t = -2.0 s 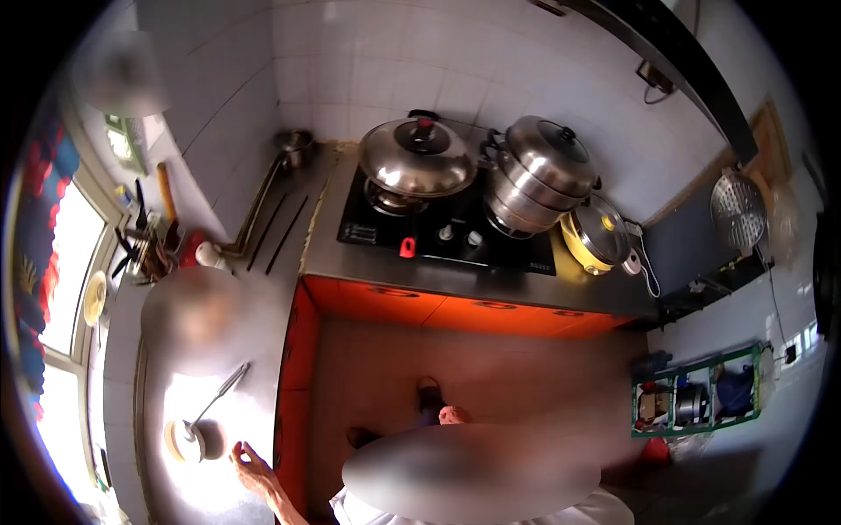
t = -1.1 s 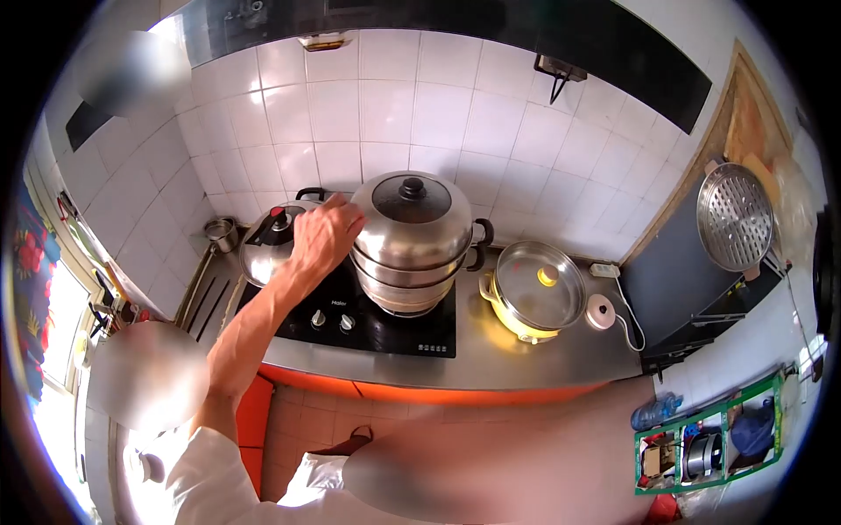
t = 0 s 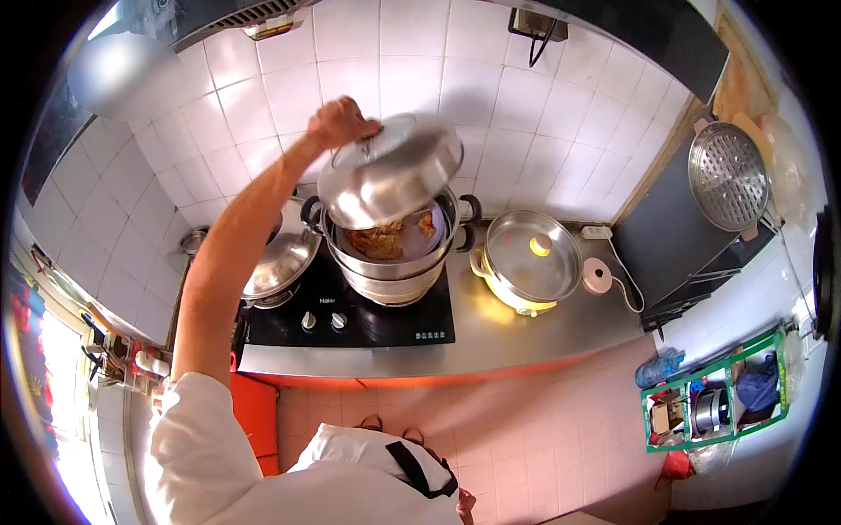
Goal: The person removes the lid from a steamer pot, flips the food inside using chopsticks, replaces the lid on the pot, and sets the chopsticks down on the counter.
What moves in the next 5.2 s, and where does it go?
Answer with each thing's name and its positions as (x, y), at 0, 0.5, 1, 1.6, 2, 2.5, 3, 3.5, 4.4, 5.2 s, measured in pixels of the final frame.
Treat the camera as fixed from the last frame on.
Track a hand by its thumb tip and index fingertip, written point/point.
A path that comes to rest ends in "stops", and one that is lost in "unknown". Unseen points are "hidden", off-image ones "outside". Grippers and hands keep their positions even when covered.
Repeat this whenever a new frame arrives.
domed steel steamer lid with glass top and black knob: (392, 168) (375, 134) (386, 170) (392, 199) stops
pair of long dark chopsticks: (194, 329) (194, 329) (194, 329) (194, 329) (194, 329) (194, 329) (194, 329) (194, 329) (198, 336) (239, 350)
left hand: (378, 127)/(355, 131) (339, 103)/(325, 124) (366, 132)/(342, 145) (393, 166)/(369, 157) (400, 175)/(377, 163) (391, 173)/(372, 158) (356, 367)/(356, 366) (210, 388)/(215, 391) (192, 366)/(188, 366) (236, 399)/(238, 405)
right hand: (454, 490)/(452, 489) (449, 483)/(450, 481) (455, 480)/(455, 478) (452, 482)/(450, 481) (450, 486)/(448, 488) (451, 470)/(448, 472) (469, 439)/(467, 444) (448, 421)/(451, 423) (385, 471)/(389, 467) (303, 388)/(305, 372)

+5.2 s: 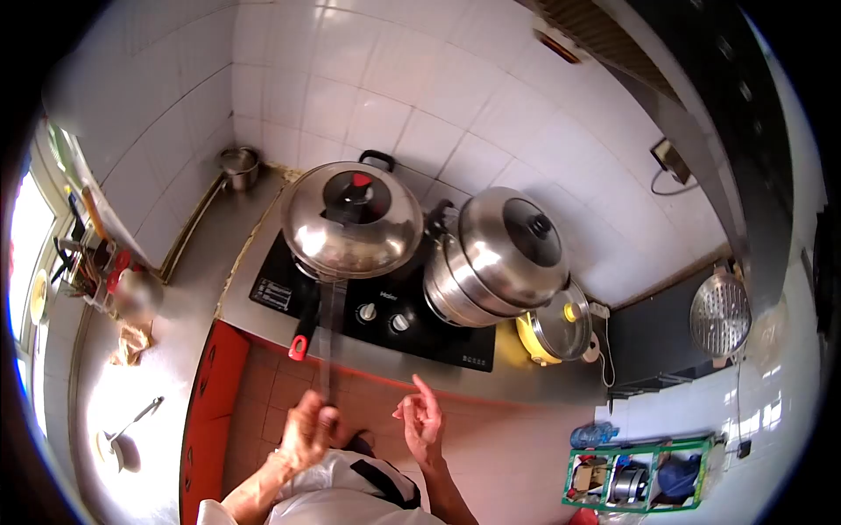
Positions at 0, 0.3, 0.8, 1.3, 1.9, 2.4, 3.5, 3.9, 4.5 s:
domed steel steamer lid with glass top and black knob: (519, 244) (519, 244) (519, 244) (519, 244) (519, 244) (521, 246) (531, 180) (524, 186) (527, 200)
pair of long dark chopsticks: (330, 344) (511, 386) (547, 401) (551, 376) (604, 383) (593, 394) (575, 340) (553, 317) (569, 336)
left hand: (334, 410)/(329, 416) (462, 453)/(454, 458) (509, 460)/(503, 466) (515, 439)/(514, 449) (557, 272)/(547, 266) (563, 241)/(550, 216) (547, 152)/(519, 158) (540, 155)/(515, 163) (549, 169)/(522, 171)
right hand: (406, 403)/(407, 385) (470, 432)/(491, 411) (492, 434)/(508, 430) (504, 407)/(524, 400) (617, 417)/(611, 404) (607, 434)/(599, 424) (596, 367)/(585, 358) (568, 338)/(565, 331) (593, 351)/(582, 347)

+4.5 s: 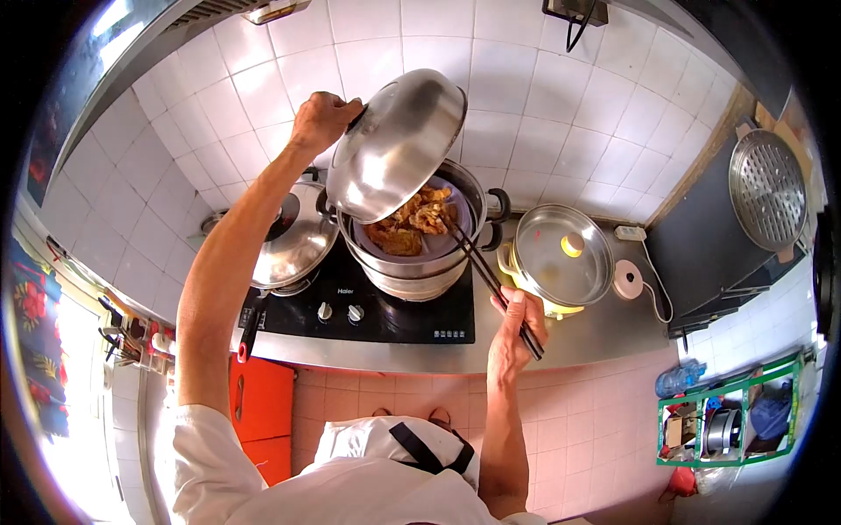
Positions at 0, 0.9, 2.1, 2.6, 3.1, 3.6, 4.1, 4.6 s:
domed steel steamer lid with glass top and black knob: (396, 144) (391, 140) (401, 166) (407, 188) (417, 196) (418, 196) (398, 150) (385, 160)
pair of long dark chopsticks: (490, 280) (455, 268) (466, 277) (518, 319) (550, 329) (547, 329) (544, 300) (530, 188)
left hand: (359, 105)/(342, 124) (356, 97)/(340, 114) (380, 118)/(364, 123) (406, 148)/(386, 145) (420, 157)/(397, 151) (423, 161)/(398, 156) (377, 101)/(361, 107) (359, 108)/(345, 113)
right hand: (519, 292)/(506, 290) (459, 272)/(459, 266) (465, 281)/(467, 277) (554, 336)/(536, 331) (604, 370)/(583, 367) (598, 369)/(580, 369) (603, 326)/(584, 321) (545, 139)/(547, 173)

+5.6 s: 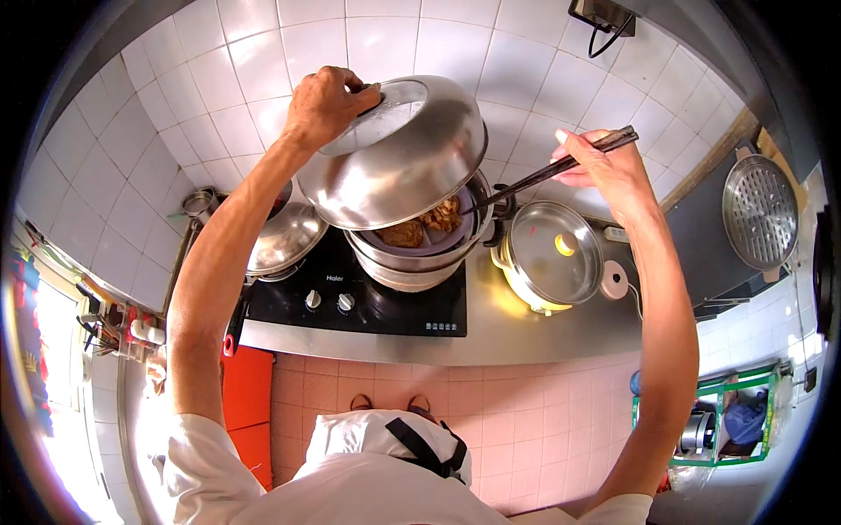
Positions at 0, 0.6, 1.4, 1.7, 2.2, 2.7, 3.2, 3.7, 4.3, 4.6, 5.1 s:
domed steel steamer lid with glass top and black knob: (393, 150) (391, 142) (387, 139) (387, 130) (374, 132) (365, 135) (356, 133) (329, 136) (331, 138) (326, 143) (332, 147)
pair of long dark chopsticks: (549, 171) (536, 199) (550, 200) (489, 196) (501, 203) (460, 202) (475, 169) (454, 139) (440, 141) (435, 143) (524, 180)
left hand: (374, 89)/(357, 91) (375, 85)/(356, 85) (369, 82)/(352, 84) (366, 73)/(346, 78) (354, 78)/(335, 82) (345, 77)/(326, 83) (330, 76)/(313, 83) (296, 81)/(282, 90) (296, 86)/(281, 96) (294, 91)/(281, 101) (300, 93)/(287, 103)
right hand: (562, 131)/(563, 152) (546, 170)/(543, 187) (579, 176)/(563, 191) (483, 189)/(481, 187) (481, 196)/(485, 195) (445, 203)/(446, 195) (492, 151)/(481, 157) (465, 110)/(457, 129) (438, 121)/(432, 131) (430, 125)/(431, 141) (535, 150)/(521, 167)

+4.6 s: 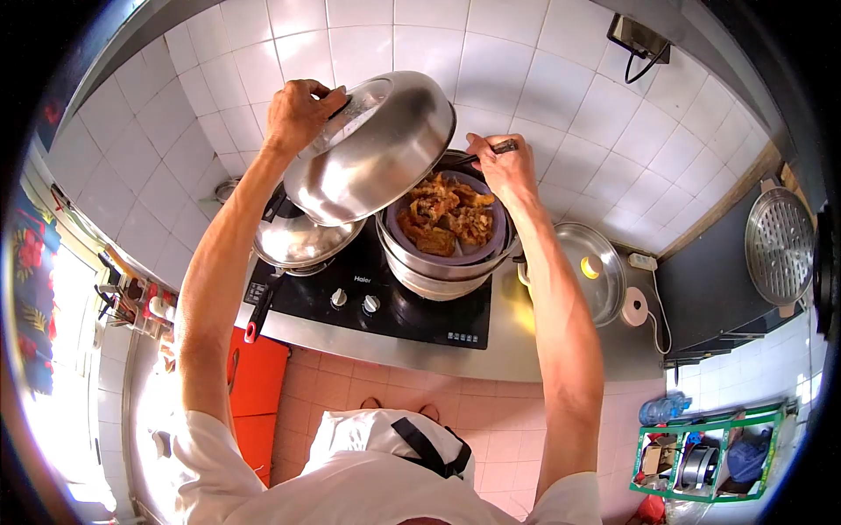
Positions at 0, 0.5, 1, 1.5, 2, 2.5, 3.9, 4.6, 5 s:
domed steel steamer lid with glass top and black knob: (371, 146) (376, 151) (397, 162) (396, 167) (394, 170) (398, 171) (394, 178) (406, 178) (441, 188)
pair of long dark chopsticks: (476, 156) (559, 199) (553, 251) (557, 241) (551, 251) (546, 242) (552, 265) (583, 267) (576, 304)
left hand: (343, 92)/(328, 100) (349, 94)/(334, 103) (375, 106)/(357, 110) (374, 112)/(359, 116) (373, 113)/(357, 117) (376, 115)/(359, 118) (373, 124)/(358, 128) (394, 125)/(375, 123) (450, 145)/(427, 135)
right hand: (472, 138)/(472, 154) (572, 171)/(557, 186) (572, 229)/(559, 245) (585, 227)/(569, 233) (586, 238)/(568, 249) (574, 230)/(559, 233) (575, 254)/(565, 259) (628, 268)/(606, 271) (634, 335)/(616, 334)

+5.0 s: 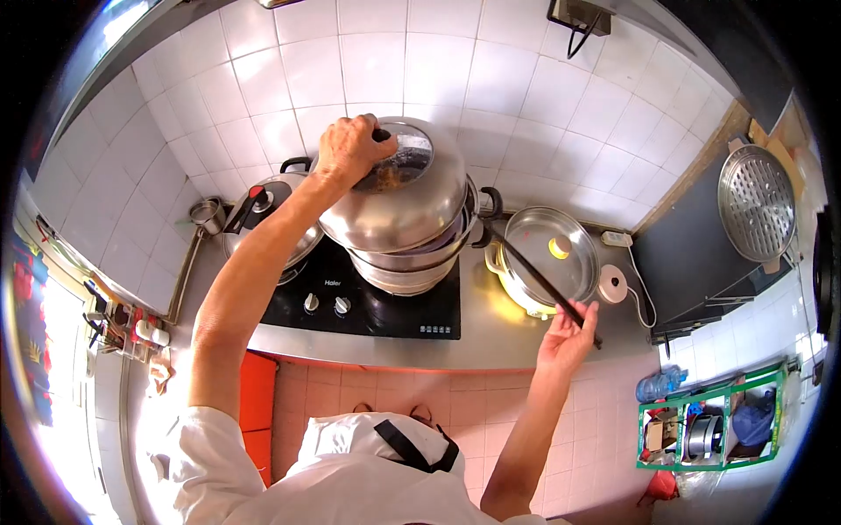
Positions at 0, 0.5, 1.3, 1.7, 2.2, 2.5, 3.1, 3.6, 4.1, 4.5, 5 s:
domed steel steamer lid with glass top and black knob: (390, 181) (413, 186) stops
pair of long dark chopsticks: (539, 280) (548, 304) (544, 362) (559, 469) (552, 467) (535, 462) (548, 475) (543, 446) (526, 472) (546, 481) (477, 377)
left hand: (393, 138)/(373, 132) (420, 147)/(399, 140) (420, 145)/(385, 122) (347, 199)/(347, 187) (359, 284)/(370, 283) (368, 300)/(378, 307) (368, 312)/(379, 321) (384, 323)/(391, 334) (414, 337)/(414, 350) (409, 334)/(409, 349) (454, 376)/(461, 361)
right hand: (603, 304)/(584, 305) (595, 337)/(580, 338) (603, 351)/(593, 361) (636, 365)/(621, 395) (636, 361)/(620, 390) (629, 361)/(616, 384) (631, 373)/(609, 408) (617, 388)/(603, 405) (610, 387)/(598, 408) (620, 387)/(605, 414) (536, 375)/(529, 384)

